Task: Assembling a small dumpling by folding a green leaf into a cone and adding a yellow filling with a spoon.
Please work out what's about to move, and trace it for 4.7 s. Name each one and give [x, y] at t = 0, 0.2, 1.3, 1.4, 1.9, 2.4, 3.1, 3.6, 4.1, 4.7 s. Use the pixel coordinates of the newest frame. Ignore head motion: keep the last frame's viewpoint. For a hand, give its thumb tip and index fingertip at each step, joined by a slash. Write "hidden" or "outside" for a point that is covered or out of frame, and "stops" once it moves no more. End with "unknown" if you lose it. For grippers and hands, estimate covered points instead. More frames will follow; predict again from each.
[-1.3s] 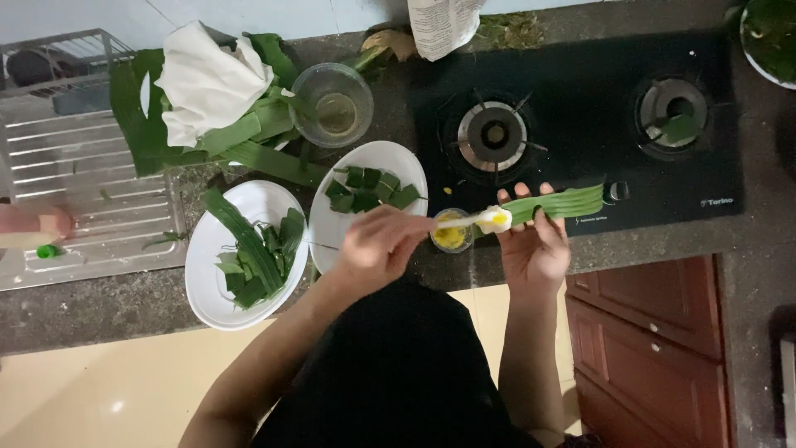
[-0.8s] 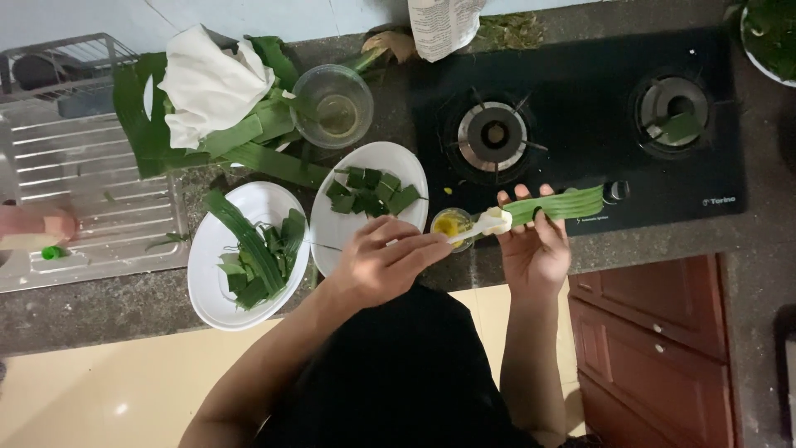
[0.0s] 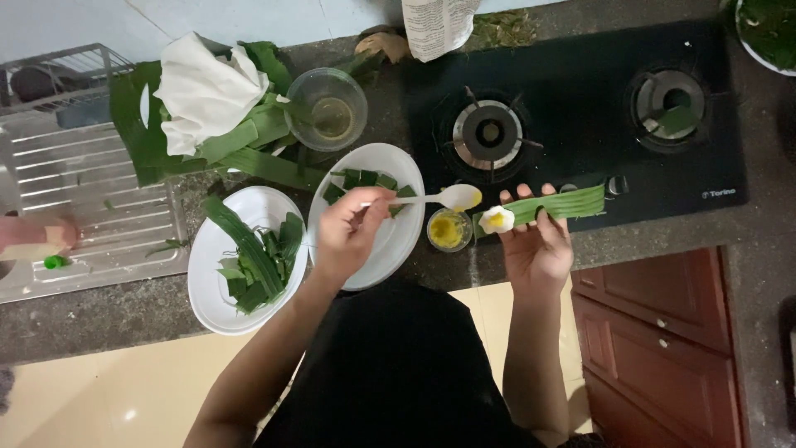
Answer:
white plastic spoon: [435, 198] [425, 198] [429, 227] [436, 225] stops
green leaf strip with filled dough: [542, 208] [542, 207] [513, 241] [514, 247] [510, 243] [520, 251] [508, 240] [506, 236] stops
left hand: [383, 201]/[395, 196] [380, 199]/[389, 194] [424, 235]/[428, 224] [429, 238]/[437, 226] [435, 274]/[442, 246] [435, 283]/[445, 247] [430, 276]/[440, 267] [447, 282]/[427, 268] [443, 276]/[422, 267] [436, 265]/[418, 253]
right hand: [542, 211]/[546, 185] [543, 210]/[547, 185] [511, 254]/[508, 219] [511, 261]/[509, 225] [497, 260]/[493, 226] [465, 261]/[456, 234] [451, 262]/[437, 246] [477, 272]/[480, 303] [438, 269]/[427, 245] [453, 258]/[438, 238]

